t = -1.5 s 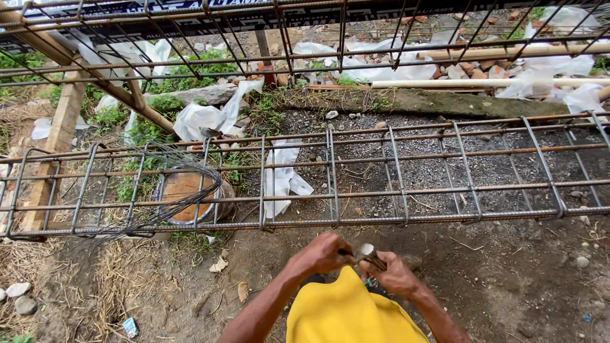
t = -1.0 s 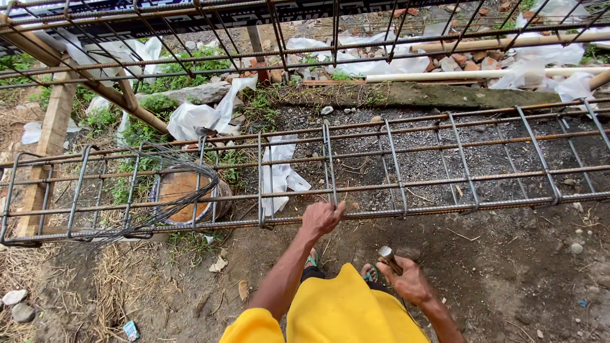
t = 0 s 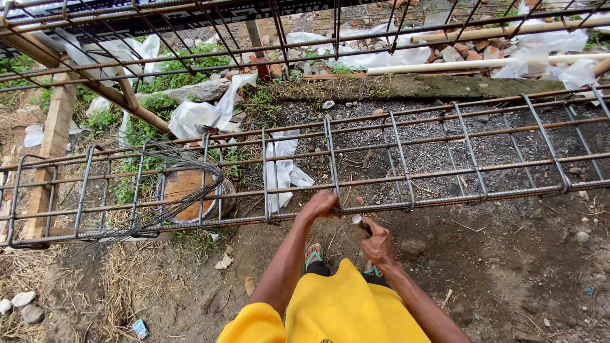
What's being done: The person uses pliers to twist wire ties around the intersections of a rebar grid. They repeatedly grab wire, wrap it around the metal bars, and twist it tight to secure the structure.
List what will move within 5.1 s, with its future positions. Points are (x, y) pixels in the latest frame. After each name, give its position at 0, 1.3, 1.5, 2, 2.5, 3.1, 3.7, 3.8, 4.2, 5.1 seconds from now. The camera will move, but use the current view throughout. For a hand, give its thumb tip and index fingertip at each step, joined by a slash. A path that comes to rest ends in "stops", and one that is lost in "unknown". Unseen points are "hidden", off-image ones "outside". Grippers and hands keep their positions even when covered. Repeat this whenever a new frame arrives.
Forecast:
red-handled pliers: (363, 229) (361, 229) (356, 228) (359, 230) (357, 230) (350, 222) (348, 219) stops
left hand: (337, 199)/(339, 210) (342, 199)/(342, 204) (342, 198)/(343, 203) (333, 214)/(338, 219) (331, 217)/(337, 218) (320, 222)/(326, 222) (336, 222)/(330, 208) (335, 223)/(330, 216) (336, 219)/(327, 218) (334, 203)/(336, 199)
right hand: (359, 231)/(355, 226) (350, 231)/(348, 231) (346, 221)/(345, 223) (344, 221)/(345, 223) (344, 223)/(346, 222) (340, 217)/(345, 221) (343, 221)/(343, 219) (342, 219)/(342, 217) (340, 217)/(345, 214) (337, 211)/(342, 217)

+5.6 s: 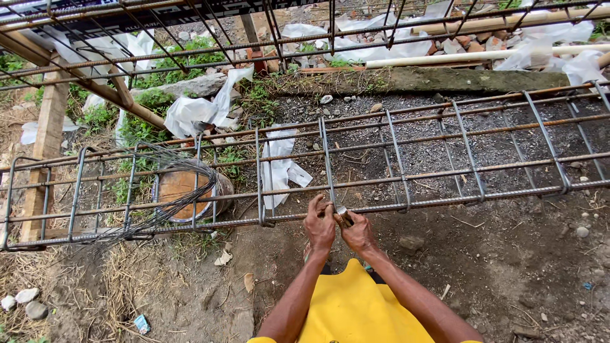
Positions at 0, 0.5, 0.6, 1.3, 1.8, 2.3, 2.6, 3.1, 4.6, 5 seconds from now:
red-handled pliers: (346, 218) (358, 229) (356, 227) (346, 218) (352, 244) (347, 248) (333, 239) (379, 250) (352, 263) (355, 262)
left hand: (329, 207)/(322, 195) (330, 226)/(329, 214) (326, 225)/(326, 211) (336, 216)/(333, 220) (335, 216)/(332, 219) (334, 216)/(327, 222) (334, 216)/(331, 221) (343, 229)/(337, 222) (350, 225)/(346, 225) (358, 225)/(337, 228)
right hand: (332, 216)/(337, 225) (333, 214)/(340, 225) (331, 216)/(340, 225) (342, 223)/(342, 227) (336, 232)/(338, 234) (344, 224)/(348, 229) (331, 235)/(334, 225) (380, 217)/(370, 221) (344, 261)/(346, 256) (353, 277)/(350, 273)

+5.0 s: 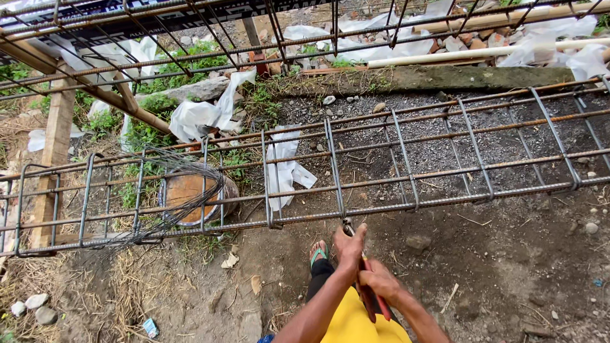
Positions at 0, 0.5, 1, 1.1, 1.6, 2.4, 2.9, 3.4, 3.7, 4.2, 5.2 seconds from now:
red-handled pliers: (362, 265) (364, 266) (366, 262) (364, 264) (366, 263) (365, 264) (366, 264) (368, 259) (376, 249) (382, 241) (375, 255)
left hand: (364, 228)/(342, 231) (366, 231)/(355, 232) (360, 216)/(359, 227) (357, 218)/(360, 229) (357, 227)/(340, 232) (363, 225)/(365, 236) (365, 224)/(365, 236) (369, 227)/(369, 236) (379, 231)/(383, 238) (383, 222)/(379, 234) (372, 226)/(374, 240)
right hand: (360, 280)/(358, 276) (362, 273)/(359, 263) (368, 281)/(362, 270) (367, 285)/(358, 275) (371, 288)/(370, 281) (377, 292)/(372, 289) (368, 287)/(372, 292) (377, 285)/(376, 276) (404, 273)/(399, 264) (405, 253)/(404, 246) (376, 282)/(389, 275)

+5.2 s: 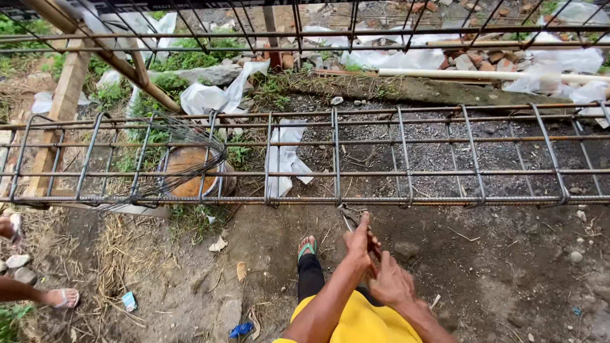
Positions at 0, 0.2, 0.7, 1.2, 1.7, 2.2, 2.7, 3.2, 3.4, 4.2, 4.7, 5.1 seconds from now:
red-handled pliers: (366, 245) (364, 249) (362, 249) (383, 238) (388, 240) (413, 226) (360, 225) (364, 212) (349, 194) (358, 188) (358, 209) (362, 203)
thin piece of tie wire: (349, 210) (347, 212) (347, 215) (377, 214) (373, 212) (364, 226) (342, 194) (345, 169) (345, 172) (344, 159) (340, 169) (334, 182)
left hand: (367, 215)/(367, 229) (363, 217)/(366, 231) (370, 224)/(364, 237) (377, 215)/(392, 221) (370, 216)/(374, 213) (353, 201)/(357, 195) (341, 183)/(344, 183) (345, 166)/(337, 180) (346, 164)/(343, 170) (342, 161)/(340, 167) (336, 159)/(339, 167) (329, 176)/(333, 179)
right hand: (365, 270)/(378, 266) (365, 270)/(365, 277) (351, 268)/(364, 274) (382, 244)/(372, 259) (382, 237)/(377, 245) (400, 217)/(394, 215) (361, 227)/(356, 218) (367, 224)/(365, 212) (346, 204)/(352, 194) (352, 193)/(346, 197) (346, 195)/(342, 197) (347, 188)/(346, 193)

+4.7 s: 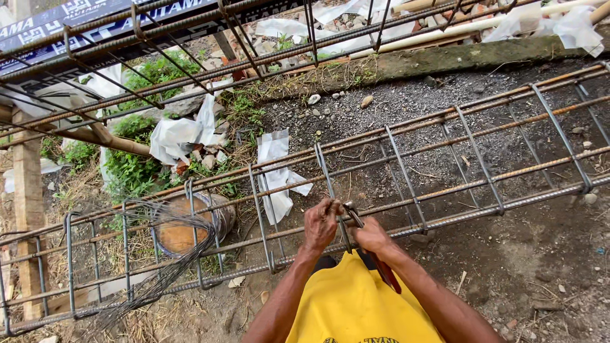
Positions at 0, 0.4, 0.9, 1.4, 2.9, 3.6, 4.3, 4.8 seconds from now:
red-handled pliers: (370, 243) (372, 235) (352, 216) (351, 215) (374, 212) (345, 205) (348, 192) (343, 219)
left hand: (334, 202)/(339, 210) (331, 225)/(336, 227) (329, 237)/(329, 226) (340, 229)/(330, 231) (332, 215)/(334, 215) (339, 220)/(329, 210) (342, 220)/(334, 211) (342, 222)/(342, 220)
right hand: (353, 231)/(349, 232) (352, 223)/(352, 226) (341, 218)/(349, 221) (345, 226)/(351, 219) (351, 214)/(358, 215) (356, 219)/(354, 216) (359, 202)/(359, 196) (345, 233)/(348, 239)

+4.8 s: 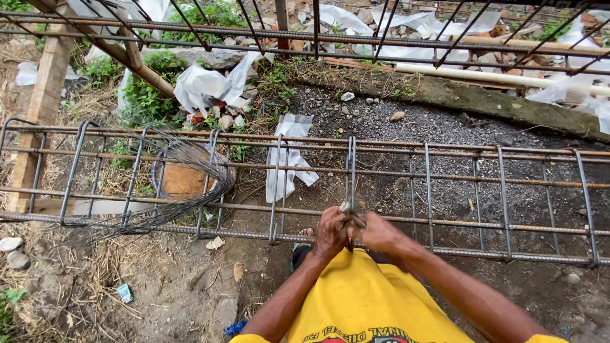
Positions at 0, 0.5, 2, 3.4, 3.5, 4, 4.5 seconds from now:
red-handled pliers: (356, 218) (374, 192) (401, 214) (405, 222) (405, 219) (409, 223) (407, 217)
thin piece of tie wire: (350, 219) (361, 211) (359, 219) (351, 216) stops
left hand: (352, 221)/(352, 219) (365, 216)/(360, 213) (359, 217)/(363, 206) (403, 231)/(409, 213) (405, 223)/(406, 211) (413, 224)/(416, 207) (404, 226)/(411, 206)
right hand: (355, 232)/(356, 239) (371, 204)/(376, 212) (419, 230)/(398, 216) (401, 226)/(427, 239) (406, 219)/(428, 236) (428, 237)/(433, 222) (435, 227)/(424, 195)

